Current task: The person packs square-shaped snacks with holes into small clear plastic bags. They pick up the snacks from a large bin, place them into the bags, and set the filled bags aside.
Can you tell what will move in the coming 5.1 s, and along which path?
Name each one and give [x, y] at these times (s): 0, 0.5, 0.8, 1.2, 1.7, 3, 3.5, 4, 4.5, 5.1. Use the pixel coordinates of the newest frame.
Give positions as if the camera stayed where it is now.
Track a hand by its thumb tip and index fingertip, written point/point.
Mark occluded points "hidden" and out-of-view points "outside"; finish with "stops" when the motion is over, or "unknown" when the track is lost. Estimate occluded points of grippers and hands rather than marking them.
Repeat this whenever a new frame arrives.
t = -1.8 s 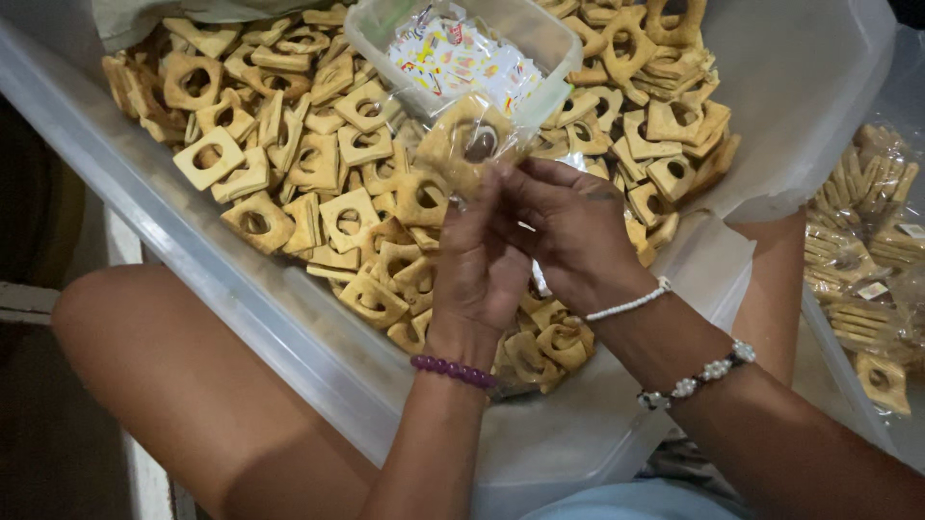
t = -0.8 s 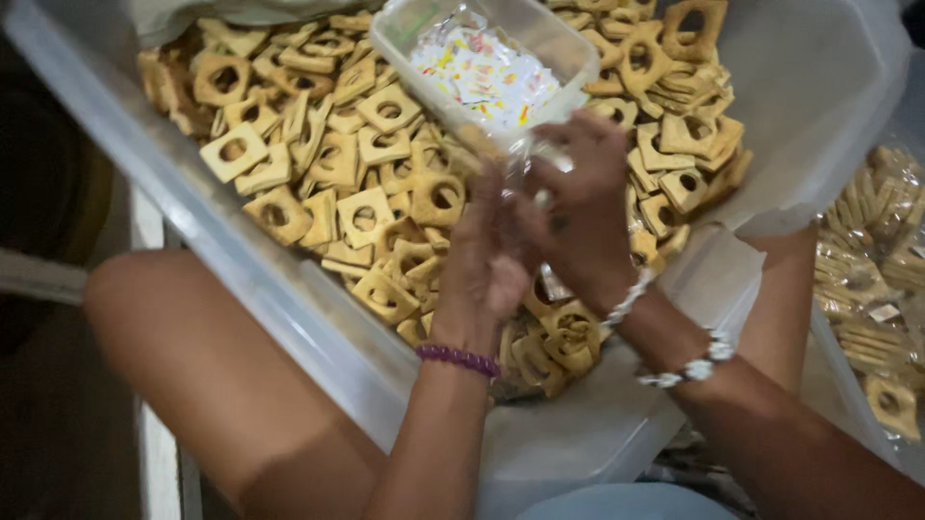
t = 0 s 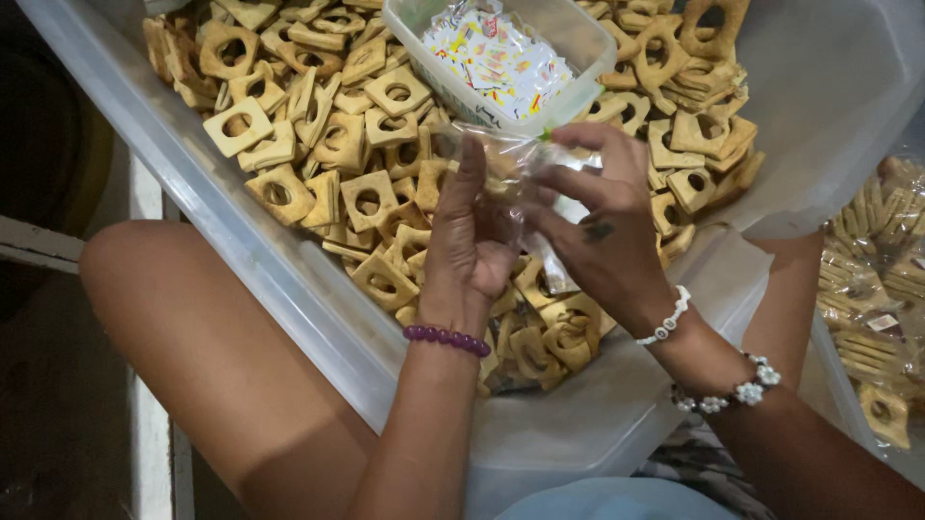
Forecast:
clear plastic bag: [499, 176] [509, 193] [506, 191] [504, 192] [492, 171] [472, 178] [469, 171] [458, 175] [476, 186] [493, 208]
stack of square snacks with holes: [494, 170] [495, 187] [498, 191] [499, 192] [485, 177] [463, 184] [464, 178] [456, 179] [474, 193] [493, 208]
left hand: [469, 144]/[507, 143] [476, 154]/[494, 148] [485, 153]/[500, 149] [483, 161]/[504, 170] [431, 159]/[472, 147] [423, 168]/[453, 161] [409, 176]/[442, 164] [423, 156]/[451, 170] [456, 182]/[478, 186] [469, 186]/[490, 193]
right hand: [528, 213]/[538, 178] [518, 225]/[517, 203] [529, 207]/[532, 180] [544, 194]/[545, 175] [559, 93]/[557, 77] [491, 216]/[489, 204] [495, 141]/[500, 147] [464, 178]/[489, 201] [466, 181]/[478, 211] [417, 134]/[405, 118]

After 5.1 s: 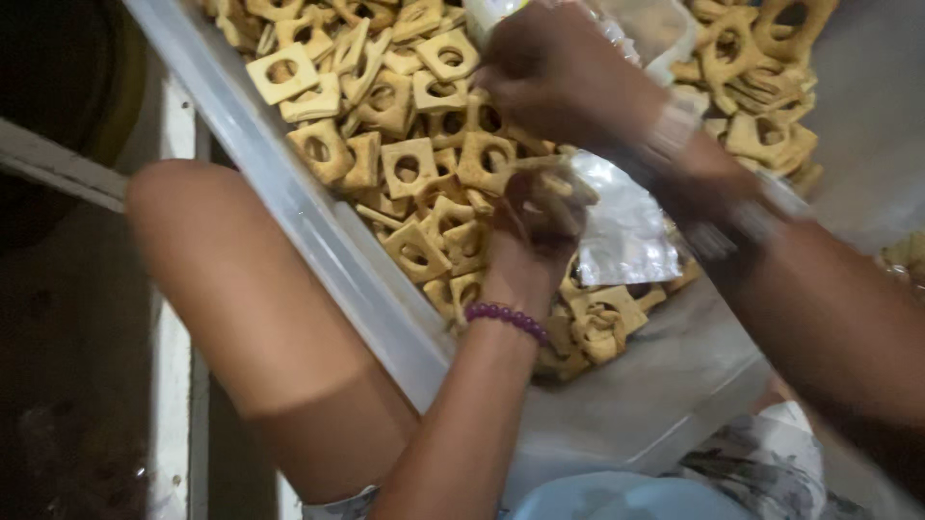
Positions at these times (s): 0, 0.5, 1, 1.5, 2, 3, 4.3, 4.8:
clear plastic bag: [552, 188] [542, 186] [536, 176] [551, 165] [553, 175] [582, 183] [574, 170] [574, 155]
stack of square snacks with holes: [552, 188] [542, 191] [533, 183] [538, 184] [539, 187] hidden hidden hidden
stack of square snacks with holes: hidden hidden [540, 17] [604, 154] [555, 157] hidden hidden hidden
stack of square snacks with holes: hidden hidden hidden [433, 252] [433, 252] hidden [607, 161] [599, 153]
left hand: [531, 162]/[550, 172] [515, 171]/[535, 165] [501, 152]/[520, 166] [499, 151]/[523, 157] [513, 146]/[528, 153] [536, 159]/[548, 167] [521, 146]/[530, 160] [532, 125]/[532, 140]
right hand: [494, 98]/[481, 79] [461, 131]/[453, 117] outside [659, 159]/[654, 131] [622, 162]/[605, 145] [404, 207]/[395, 201] [644, 167]/[657, 143] [637, 161]/[650, 147]

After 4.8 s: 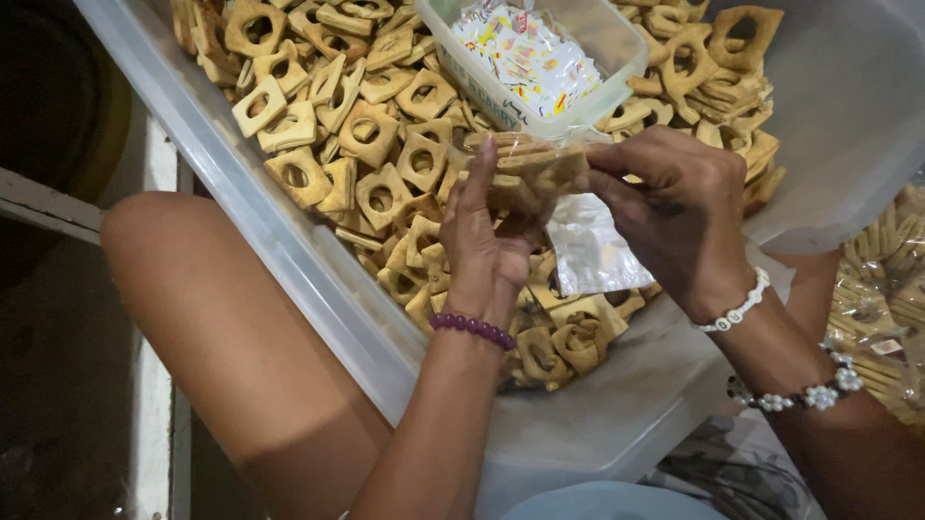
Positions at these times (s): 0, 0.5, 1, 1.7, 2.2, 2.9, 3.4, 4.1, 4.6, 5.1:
clear plastic bag: [528, 170] [516, 167] [536, 173] [542, 175] [579, 173] [545, 134] [511, 149] [537, 176] [540, 201] [573, 179]
left hand: [487, 145]/[491, 158] [501, 141]/[492, 150] [521, 146]/[503, 124] [552, 150]/[540, 140] [522, 143]/[554, 156] [504, 139]/[535, 139] [479, 132]/[482, 124] [525, 151]/[529, 127] [512, 142]/[526, 140] [569, 159]/[558, 168]
right hand: [583, 174]/[593, 160] [572, 181]/[579, 164] [592, 205]/[602, 188] [571, 207]/[605, 183] [623, 127]/[615, 110] [610, 125]/[602, 126] [576, 165]/[560, 168] [580, 187]/[579, 162] [572, 231]/[569, 184] [600, 202]/[597, 160]

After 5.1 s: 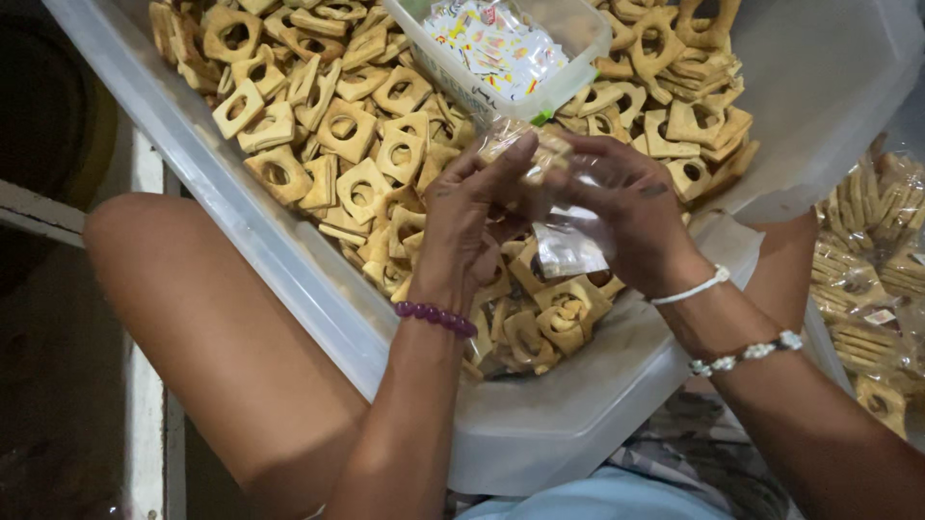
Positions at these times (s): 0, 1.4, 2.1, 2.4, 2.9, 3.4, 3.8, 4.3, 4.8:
clear plastic bag: [532, 162] [470, 179] [467, 162] [471, 163] [484, 167] hidden hidden hidden hidden
small printed paper label: hidden hidden [536, 9] [485, 172] [471, 191] hidden hidden hidden hidden
clear plastic bag: hidden hidden hidden hidden hidden [580, 211] [580, 211] [562, 197] [542, 200]
left hand: [524, 141]/[519, 152] [440, 146]/[459, 153] [388, 158]/[440, 158] [397, 158]/[458, 159] [407, 150]/[479, 158] [457, 156]/[484, 162] [453, 163]/[476, 165] [508, 151]/[515, 158] [535, 182]/[547, 179]
right hand: [557, 182]/[556, 143] [498, 42]/[505, 50] outside [502, 163]/[505, 139] [518, 147]/[518, 128] [793, 67]/[792, 54] [604, 172]/[632, 165] [573, 160]/[580, 159] [554, 161]/[545, 147]

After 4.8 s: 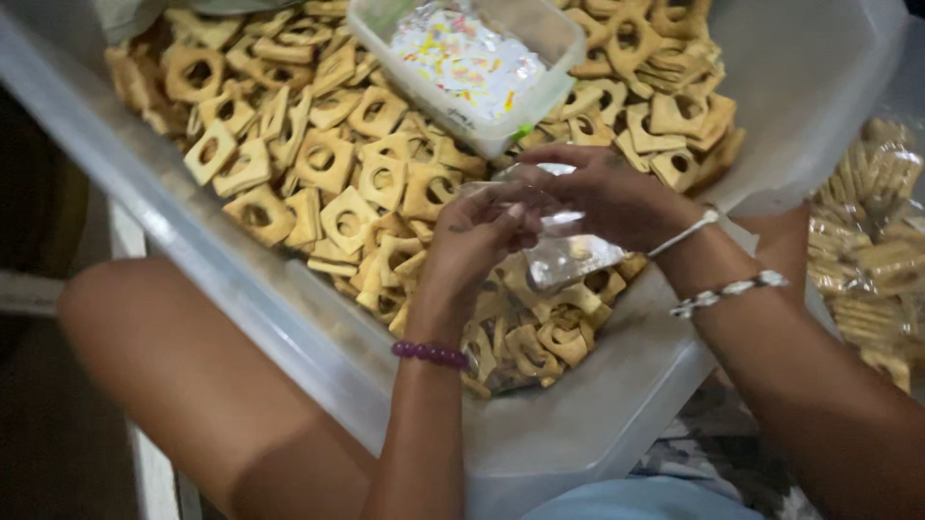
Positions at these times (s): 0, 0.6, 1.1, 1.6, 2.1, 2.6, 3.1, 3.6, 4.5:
clear plastic bag: [528, 217] [524, 240] [523, 254] [541, 285] [540, 284] [555, 229] [508, 189] [476, 255] [400, 151]
left hand: [518, 203]/[530, 198] [499, 191]/[500, 219] [492, 177]/[495, 232] [497, 169]/[506, 189] [447, 155]/[466, 178] [501, 213]/[501, 187] [456, 200]/[456, 174] [454, 198]/[464, 197] [414, 202]/[474, 171]
right hand: [535, 181]/[525, 164] [522, 188]/[522, 193] [519, 185]/[510, 175] [521, 179]/[518, 206] [527, 177]/[522, 203] [539, 195]/[545, 187] [534, 182]/[521, 155] [567, 216]/[547, 239] [416, 181]/[399, 162]

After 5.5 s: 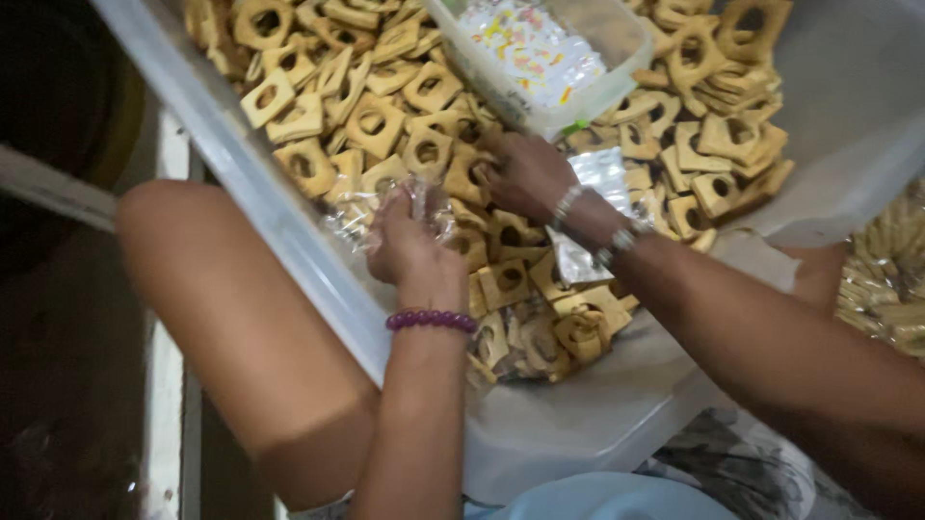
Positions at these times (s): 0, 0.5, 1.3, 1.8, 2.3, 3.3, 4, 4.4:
clear plastic bag: [390, 214] [392, 214] [398, 206] [402, 207] [401, 209] [438, 154] [450, 133] [470, 141]
stack of square snacks with holes: [470, 173] [471, 154] [426, 136] [427, 135] [489, 122] [496, 184] [506, 172] [481, 146]
left hand: [399, 192]/[394, 187] [399, 193]/[395, 197] [406, 190]/[399, 195] [407, 187]/[409, 184] [394, 187]/[398, 184] [442, 134]/[457, 116] [484, 143]/[466, 107] [509, 141]/[496, 104]
right hand: [488, 169]/[490, 162] [472, 151]/[495, 125] [442, 125]/[438, 102] [442, 139]/[441, 104] [526, 140]/[521, 87] [540, 185]/[535, 154] [548, 176]/[547, 151] [535, 172]/[523, 175]

